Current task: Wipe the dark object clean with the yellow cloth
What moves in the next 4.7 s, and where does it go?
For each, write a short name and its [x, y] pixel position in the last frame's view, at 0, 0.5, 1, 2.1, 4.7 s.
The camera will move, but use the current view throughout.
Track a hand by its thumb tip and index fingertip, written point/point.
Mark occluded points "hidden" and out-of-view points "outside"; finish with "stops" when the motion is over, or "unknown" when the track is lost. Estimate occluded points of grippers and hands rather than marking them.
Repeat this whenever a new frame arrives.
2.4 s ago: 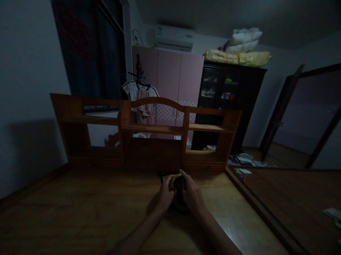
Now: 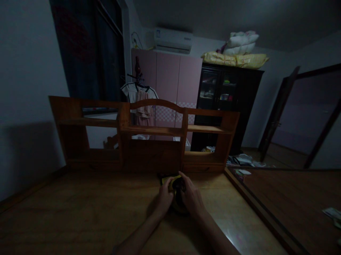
left hand: [171, 193]/[176, 178] [174, 187]/[177, 178] [174, 191]/[179, 182] [174, 190]/[178, 182] [173, 183]/[170, 178]

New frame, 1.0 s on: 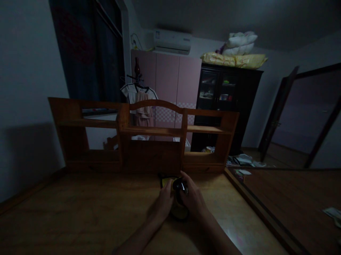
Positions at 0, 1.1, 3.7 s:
left hand: [174, 192]/[179, 182] [174, 191]/[178, 182] [172, 184]/[170, 179]

